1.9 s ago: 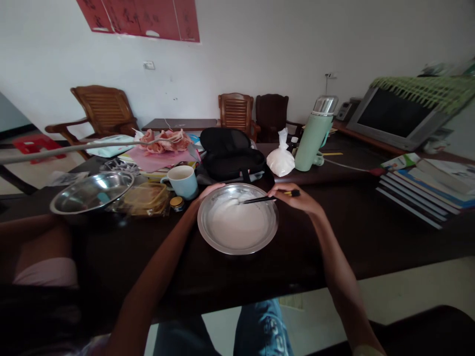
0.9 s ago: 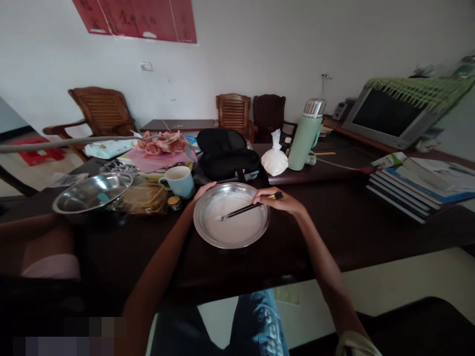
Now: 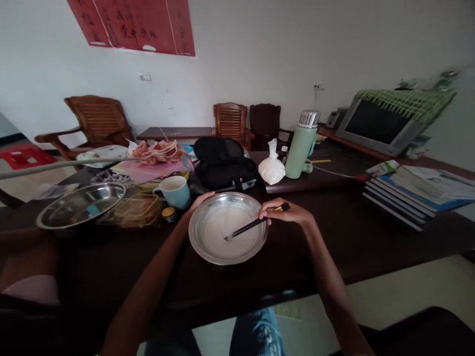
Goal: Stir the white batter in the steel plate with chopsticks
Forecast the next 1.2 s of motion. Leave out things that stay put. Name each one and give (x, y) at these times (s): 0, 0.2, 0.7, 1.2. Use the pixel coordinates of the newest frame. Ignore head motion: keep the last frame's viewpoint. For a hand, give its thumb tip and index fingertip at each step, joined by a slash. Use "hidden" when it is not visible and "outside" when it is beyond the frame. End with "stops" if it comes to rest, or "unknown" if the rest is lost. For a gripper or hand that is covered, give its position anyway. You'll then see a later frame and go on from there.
pair of black chopsticks: (257, 222) (257, 209) (260, 218) (263, 211)

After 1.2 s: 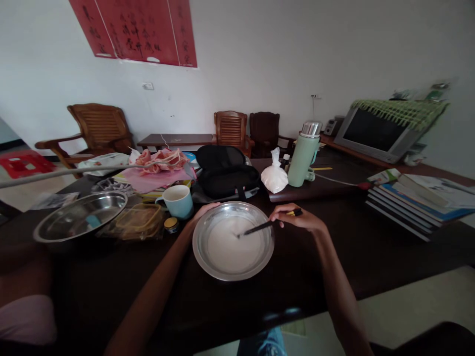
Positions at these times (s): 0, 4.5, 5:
pair of black chopsticks: (269, 223) (257, 225) (258, 234)
right hand: (271, 218)/(270, 225) (265, 221)/(260, 226) (264, 222)/(261, 228)

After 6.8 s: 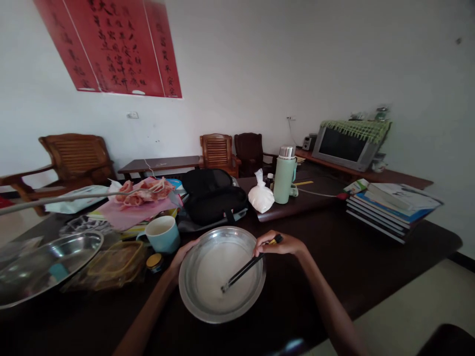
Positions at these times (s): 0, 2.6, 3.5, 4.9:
pair of black chopsticks: (252, 263) (247, 262) (258, 254) (247, 249)
right hand: (258, 248)/(256, 255) (256, 248)/(254, 254) (258, 242)/(257, 249) (252, 241)/(249, 247)

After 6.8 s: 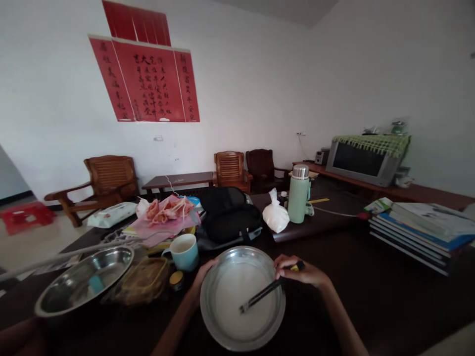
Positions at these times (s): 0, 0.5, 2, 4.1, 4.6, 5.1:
pair of black chopsticks: (272, 287) (267, 284) (265, 289) (267, 272) (274, 268) (278, 273)

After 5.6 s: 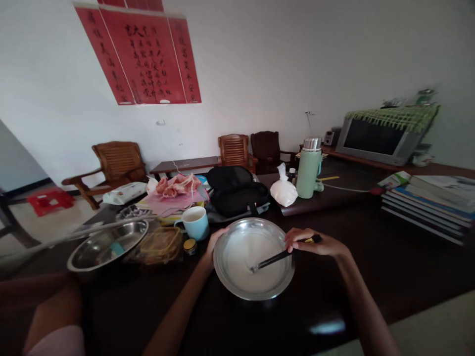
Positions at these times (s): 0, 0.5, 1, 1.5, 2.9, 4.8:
pair of black chopsticks: (285, 253) (281, 260) (281, 258) (281, 251) (298, 252) (288, 239)
right hand: (293, 248)/(289, 256) (289, 247)/(285, 256) (290, 246)/(286, 254) (289, 241)/(286, 247) (296, 241)/(294, 248) (293, 235)/(288, 243)

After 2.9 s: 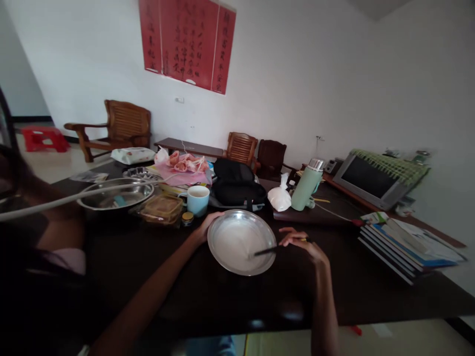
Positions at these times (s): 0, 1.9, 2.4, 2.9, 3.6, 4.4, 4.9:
pair of black chopsticks: (279, 246) (274, 234) (275, 248) (280, 248) (276, 232) (278, 241) (261, 243)
right hand: (281, 237)/(277, 243) (279, 232)/(272, 238) (283, 233)/(280, 242) (280, 236)/(276, 241) (279, 230)/(274, 236) (283, 234)/(277, 242) (272, 232)/(268, 238)

